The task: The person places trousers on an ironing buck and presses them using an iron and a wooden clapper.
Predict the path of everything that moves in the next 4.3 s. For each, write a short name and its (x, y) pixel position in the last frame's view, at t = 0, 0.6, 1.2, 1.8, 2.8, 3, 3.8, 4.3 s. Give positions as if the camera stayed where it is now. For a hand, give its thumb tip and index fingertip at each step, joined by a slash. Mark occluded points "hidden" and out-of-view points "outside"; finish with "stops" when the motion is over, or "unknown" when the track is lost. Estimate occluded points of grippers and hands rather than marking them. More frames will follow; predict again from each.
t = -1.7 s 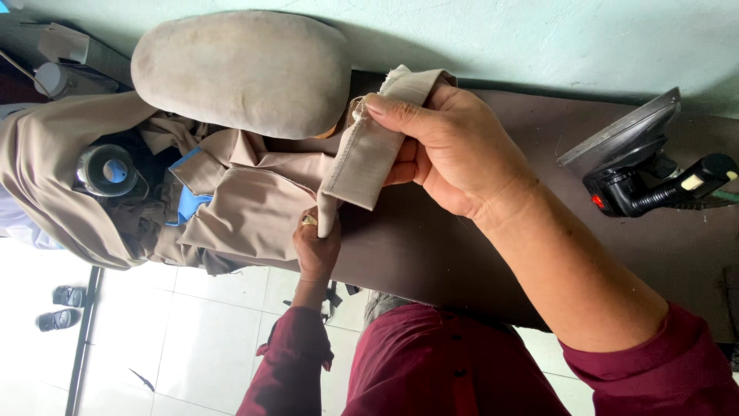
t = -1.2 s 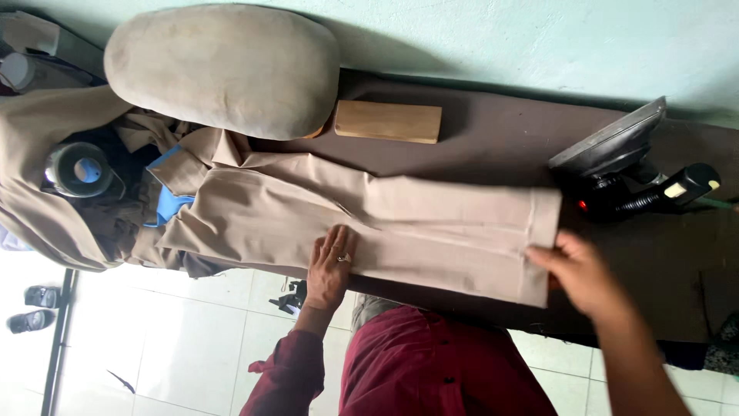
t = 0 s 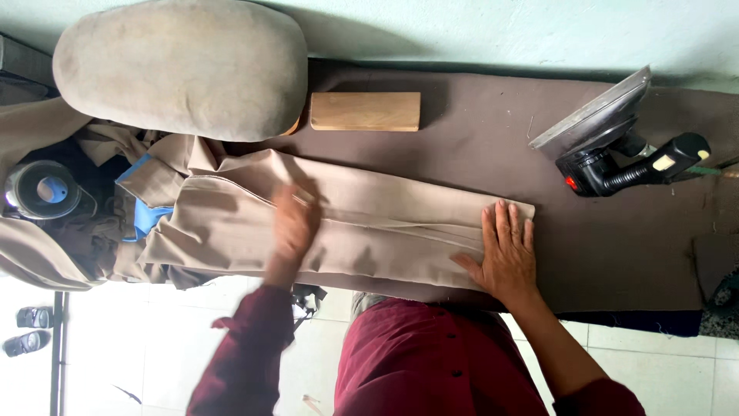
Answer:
beige trousers with blue lining: (329, 225) (310, 220) stops
steam iron with black handle: (606, 144) (606, 144) (503, 247) (387, 225) (400, 241) (357, 229) (305, 210) (337, 215)
left hand: (322, 198)/(322, 189) (412, 244)/(394, 216) (411, 249)/(391, 219) (306, 219)/(265, 196) (309, 234)/(313, 220) (282, 213)/(283, 209) (252, 201)/(259, 187) (258, 207)/(261, 190)
right hand: (450, 258)/(483, 208) (530, 221)/(587, 202) (485, 252)/(514, 237) (348, 230)/(382, 215) (367, 248)/(405, 232) (326, 236)/(361, 220) (269, 213)/(307, 197) (297, 222)/(331, 201)

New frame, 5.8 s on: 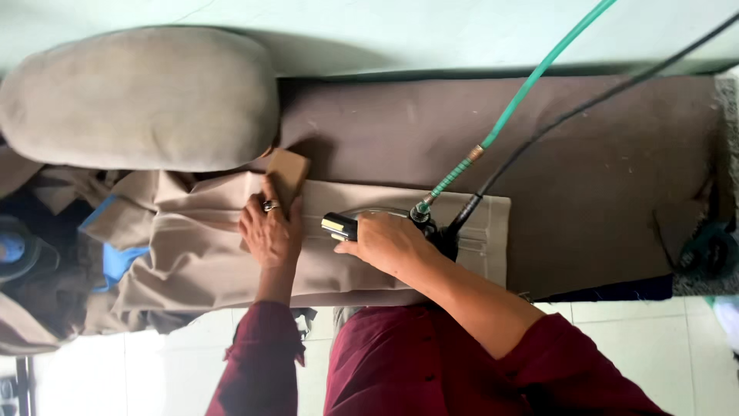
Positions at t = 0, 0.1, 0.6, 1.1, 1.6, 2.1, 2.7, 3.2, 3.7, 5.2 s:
beige trousers with blue lining: (309, 248) (309, 248) (309, 248) (309, 248) (309, 248) (309, 248) (309, 248) (309, 248) (309, 248) (403, 256)
steam iron with black handle: (395, 235) (428, 234) (538, 235) (582, 255) (641, 259) (553, 243) (506, 239) (616, 243) (624, 150) (591, 165)
wooden clapper block: (281, 191) (282, 188) (374, 228) (426, 237) (458, 238) (379, 223) (297, 205) (445, 239) (446, 163) (417, 131)
left hand: (302, 204)/(268, 184) (304, 200)/(269, 180) (379, 253)/(388, 219) (426, 257)/(444, 226) (469, 260)/(481, 226) (383, 243)/(386, 207) (311, 225)/(292, 193) (453, 262)/(462, 227) (458, 183)/(468, 147) (377, 300)/(355, 265)
right hand: (340, 250)/(368, 237) (370, 251)/(395, 240) (489, 244)/(506, 231) (531, 246)/(553, 237) (571, 236)/(592, 248) (494, 225)/(526, 230) (449, 250)/(477, 236) (568, 221)/(578, 218) (609, 161)/(627, 167) (585, 222)/(603, 205)

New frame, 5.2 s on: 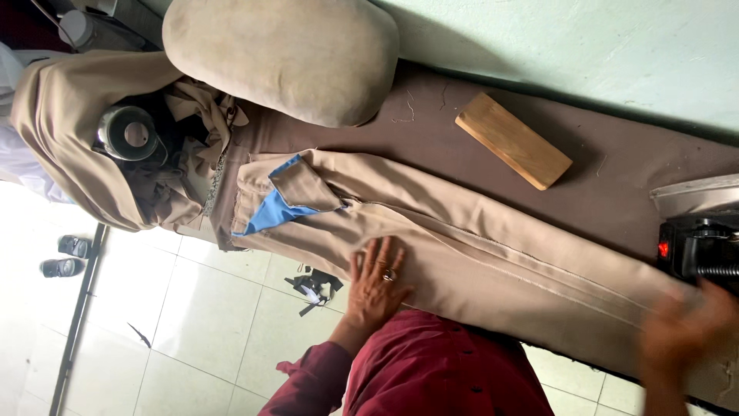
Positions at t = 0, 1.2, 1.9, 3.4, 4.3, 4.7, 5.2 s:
beige trousers with blue lining: (456, 257) (471, 252) (473, 260) (425, 264) (427, 270) (485, 248) (485, 248)
steam iron with black handle: (702, 231) (702, 231) (716, 239) (399, 221) (401, 227) (383, 212) (579, 279)
left hand: (416, 288)/(407, 248) (378, 234)/(366, 210) (428, 254)/(421, 228) (302, 202)/(304, 194) (338, 198)/(306, 174) (318, 188)/(319, 178) (512, 164)/(536, 128)
right hand: (677, 289)/(707, 279) (571, 295)/(618, 265) (716, 237)/(719, 233) (367, 219)/(399, 209) (373, 223)/(409, 216) (339, 216)/(366, 214) (534, 281)/(548, 272)

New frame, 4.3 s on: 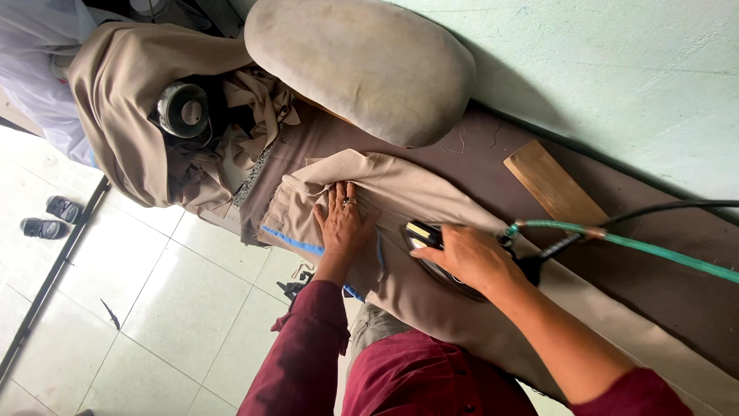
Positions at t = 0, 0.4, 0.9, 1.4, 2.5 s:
beige trousers with blue lining: (462, 303) (536, 294) stops
steam iron with black handle: (462, 257) (431, 238) (605, 340) (620, 345) (663, 379)
wooden clapper block: (555, 188) (555, 188) (561, 191) (462, 252) (528, 298)
left hand: (377, 214)/(350, 184) (365, 200)/(368, 192) (551, 216)/(581, 187) (458, 275)/(480, 248) (510, 318)/(542, 296)
right hand: (419, 247)/(452, 247) (387, 233)/(410, 236) (566, 334)/(579, 328) (578, 339)/(596, 329) (639, 360)/(652, 368)

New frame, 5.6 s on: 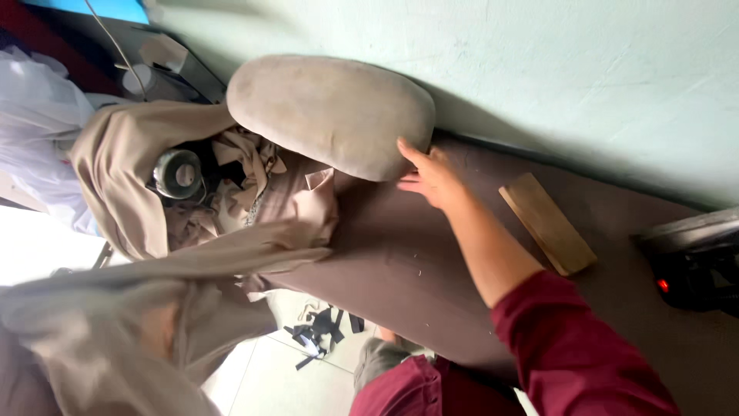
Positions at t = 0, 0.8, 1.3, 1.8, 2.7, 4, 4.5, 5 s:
beige trousers with blue lining: hidden (407, 268) (396, 267) (420, 243) (377, 179) (449, 257) (428, 260) (428, 260)
steam iron with black handle: (693, 260) (693, 260) (693, 260) (693, 260) (693, 260) (693, 260) (727, 260) (691, 360)
gray oval padded ironing buck: (331, 116) (519, 318) (493, 301) stops
right hand: (401, 146)/(424, 146) (584, 360)/(580, 334) (474, 359)/(467, 325) (560, 278)/(547, 241) (461, 117)/(456, 135) (525, 388)/(531, 317) (724, 290)/outside (680, 349)/(714, 338)

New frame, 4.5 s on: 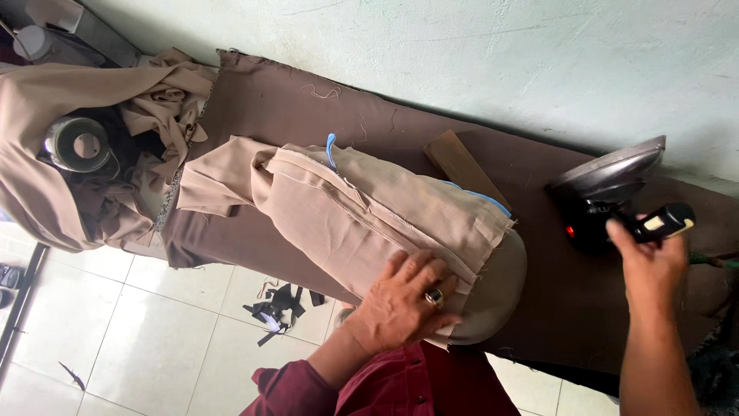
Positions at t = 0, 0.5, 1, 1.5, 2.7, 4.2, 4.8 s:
beige trousers with blue lining: (364, 214) (364, 214) (364, 214) (364, 214) (364, 214) (365, 228) (352, 200)
steam iron with black handle: (612, 196) (553, 280) (427, 231) (364, 182) (436, 234) (527, 330) (451, 238)
wooden clapper block: (464, 171) (464, 171) (464, 171) (464, 171) (464, 171) (464, 171) (477, 182)
left hand: (462, 320)/(453, 279) (387, 254)/(382, 217) (328, 189)/(319, 166) (299, 150)/(295, 160) (482, 345)/(459, 307) (495, 220)/(494, 217) (469, 178)/(497, 174)
right hand: (614, 226)/(634, 219) (552, 274)/(584, 263) (392, 232)/(441, 226) (294, 154)/(346, 153) (364, 230)/(416, 212) (506, 321)/(558, 317) (407, 240)/(453, 255)

